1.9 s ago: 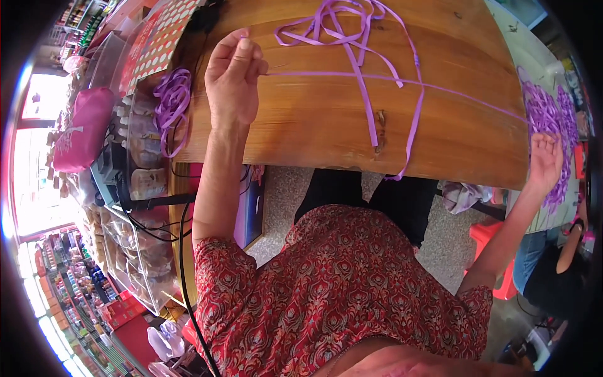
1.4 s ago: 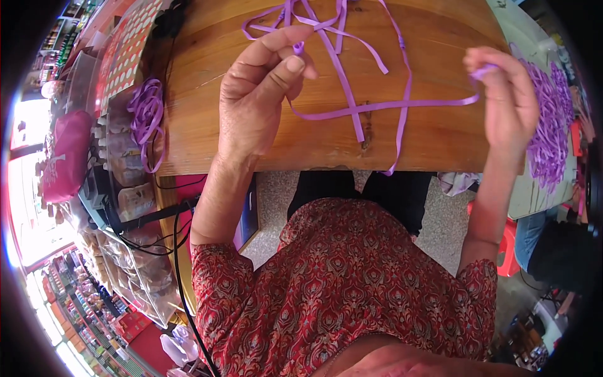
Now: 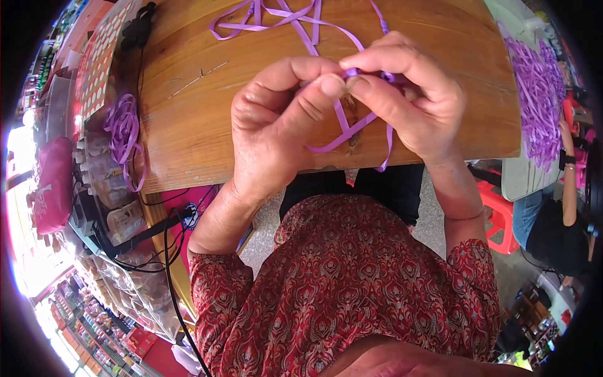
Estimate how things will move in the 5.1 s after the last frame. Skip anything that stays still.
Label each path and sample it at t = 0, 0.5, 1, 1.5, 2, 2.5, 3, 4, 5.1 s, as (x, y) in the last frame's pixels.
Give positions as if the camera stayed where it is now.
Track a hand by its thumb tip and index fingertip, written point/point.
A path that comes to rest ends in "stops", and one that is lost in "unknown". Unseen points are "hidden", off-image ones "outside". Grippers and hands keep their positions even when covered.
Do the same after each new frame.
purple ribbon lanyard with clasp: (351, 132) (368, 118) (372, 113) (376, 114) (376, 117) (381, 116) (382, 117) (379, 114) (369, 125)
left hand: (332, 82)/(339, 77) (350, 76)/(335, 38) (366, 74)/(366, 53) (362, 77)/(359, 57) (365, 70)/(370, 52) (376, 88)/(380, 71) (379, 91)/(382, 79) (371, 76)/(373, 60) (340, 64)/(343, 52)
right hand: (356, 89)/(350, 65) (380, 66)/(368, 19) (378, 65)/(368, 15) (379, 75)/(366, 71) (377, 75)/(362, 62) (391, 72)/(388, 53) (400, 72)/(396, 66) (386, 68)/(388, 35) (357, 86)/(349, 70)

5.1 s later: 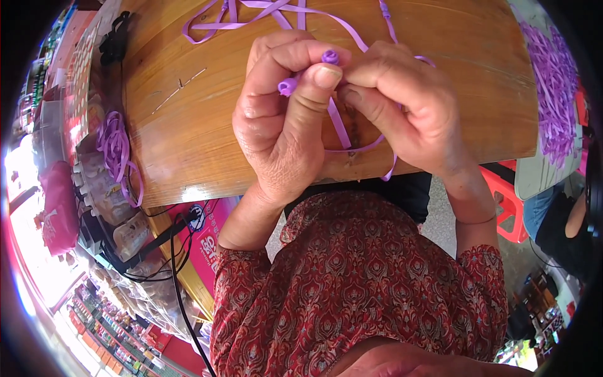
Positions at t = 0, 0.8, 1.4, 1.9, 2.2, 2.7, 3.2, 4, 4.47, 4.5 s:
purple ribbon lanyard with clasp: (367, 147) (377, 161) (374, 148) (375, 145) (376, 146) (373, 144) (370, 143) (368, 143) (362, 156) (364, 157)
left hand: (327, 70)/(331, 52) (369, 79)/(370, 46) (345, 92)/(341, 78) (350, 102)/(354, 71) (350, 97)/(351, 77) (347, 88)/(346, 70) (348, 93)/(351, 81) (364, 116)/(368, 101) (359, 105)/(364, 99) (359, 101)/(366, 97)
right hand: (352, 94)/(341, 75) (395, 62)/(349, 50) (361, 99)/(354, 66) (364, 92)/(366, 77) (367, 90)/(361, 59) (373, 88)/(365, 59) (369, 90)/(361, 65) (383, 122)/(377, 92) (375, 124)/(362, 73) (377, 117)/(364, 54)

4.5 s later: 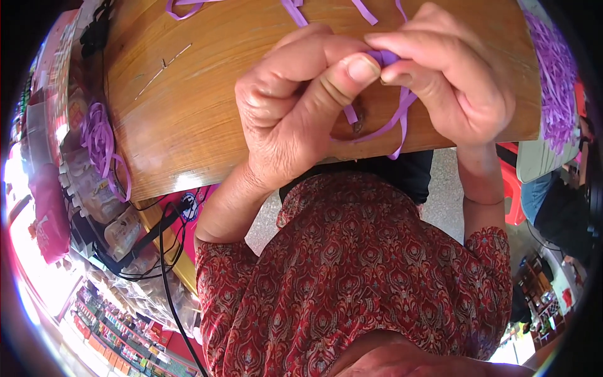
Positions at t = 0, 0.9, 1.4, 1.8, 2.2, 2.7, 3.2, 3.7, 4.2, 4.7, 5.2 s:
purple ribbon lanyard with clasp: (379, 133) (374, 130) (382, 117) (402, 100) (398, 72) (403, 62) (485, 87) (548, 104) (562, 73) hidden hidden
purple ribbon lanyard with clasp: (401, 11) (401, 11) (401, 11) (401, 11) (401, 11) (401, 11) (401, 11) (401, 11) (401, 11) outside hidden
left hand: (372, 69)/(378, 65) (365, 64)/(372, 64) (384, 99)/(385, 83) (381, 115)/(384, 92) (395, 87)/(392, 74) (383, 77)/(383, 56) (360, 62)/(347, 16) (316, 38)/(321, 25) (328, 34)/(331, 27) (291, 9)/(291, 2) (390, 23)/outside
right hand: (391, 88)/(380, 17) (391, 70)/(373, 18) (405, 104)/(406, 67) (404, 115)/(404, 105) (447, 73)/(398, 80) (436, 61)/(421, 67) (509, 97)/(494, 95) unknown

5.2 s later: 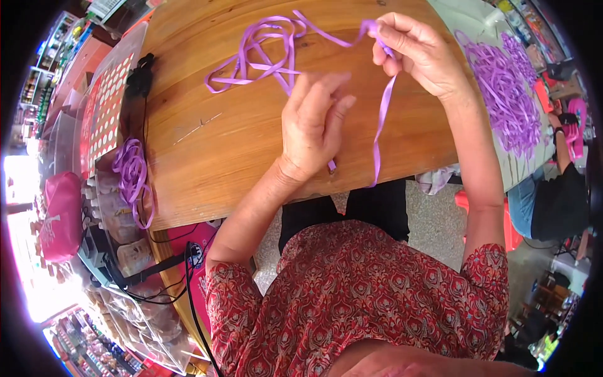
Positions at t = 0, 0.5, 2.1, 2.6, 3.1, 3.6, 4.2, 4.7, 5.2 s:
purple ribbon lanyard with clasp: (377, 38) (368, 60) (347, 59) (309, 45) (258, 84) (255, 88) (246, 95) (250, 93) (251, 91)
left hand: (342, 97)/(343, 78) (367, 73)/(365, 41) (230, 53)/(218, 21) (297, 44)/(305, 41) (308, 49)/(308, 47) (314, 47)/(313, 45) (323, 47)/(320, 46) (330, 49)/(329, 46) (325, 49)/(326, 51)
right hand: (380, 29)/(369, 41) (375, 61)/(363, 54) (361, 63)/(358, 58) (315, 48)/(310, 39) (368, 20)/(362, 10) (341, 53)/(333, 43) (347, 50)/(330, 39) (342, 50)/(328, 37) (334, 53)/(327, 42)

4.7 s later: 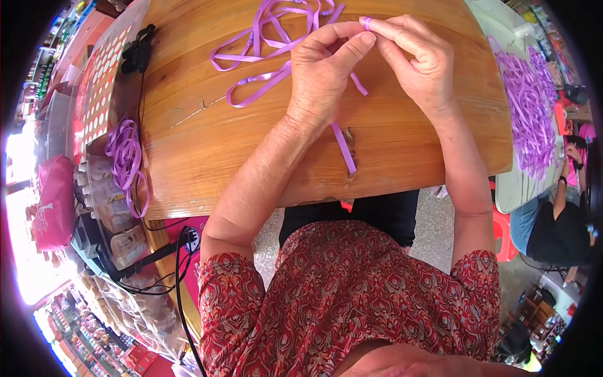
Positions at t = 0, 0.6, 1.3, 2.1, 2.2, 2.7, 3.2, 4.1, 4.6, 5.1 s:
purple ribbon lanyard with clasp: (269, 78) (267, 78) (263, 77) (269, 77) (270, 76) (275, 78) (280, 76) (281, 75) (276, 77) (274, 78)
left hand: (368, 35)/(367, 32) (362, 34)/(363, 37) (365, 45)/(364, 47) (368, 38)/(367, 34) (366, 37)/(367, 34) (369, 36)/(376, 31) (358, 34)/(361, 30) (373, 35)/(378, 24) (365, 34)/(365, 35) (366, 39)/(366, 41)
right hand: (380, 38)/(367, 21) (374, 41)/(366, 27) (385, 40)/(386, 24) (385, 36)/(382, 37) (386, 35)/(381, 36) (392, 35)/(386, 35) (394, 33)/(389, 17) (400, 38)/(400, 34) (397, 30)/(392, 24) (390, 45)/(388, 17)

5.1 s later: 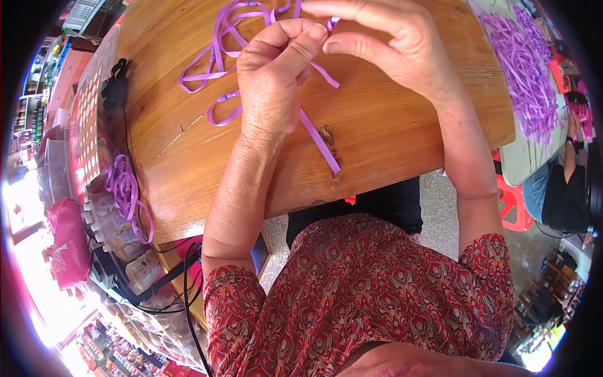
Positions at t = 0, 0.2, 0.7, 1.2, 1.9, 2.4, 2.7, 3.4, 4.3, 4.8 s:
purple ribbon lanyard with clasp: (229, 96) (232, 92) (214, 108) (288, 77) (308, 41) (295, 4) (290, 16) (277, 33) (280, 41) (292, 44)
left hand: (317, 30)/(318, 31) (318, 27)/(320, 31) (294, 23)/(295, 20) (199, 16)/(219, 32) (202, 16)/(154, 11) (245, 23)/(245, 22) (272, 27)/outside (300, 22)/(300, 21) (311, 26)/(311, 22) (325, 31)/(321, 24)
right hand: (339, 31)/outside (338, 29)/(332, 14) (353, 21)/(358, 17) (294, 105)/(279, 83) (351, 12)/(334, 4) outside (346, 23)/(340, 18) (350, 6)/(338, 0) (347, 20)/(320, 11) (338, 22)/(323, 8)

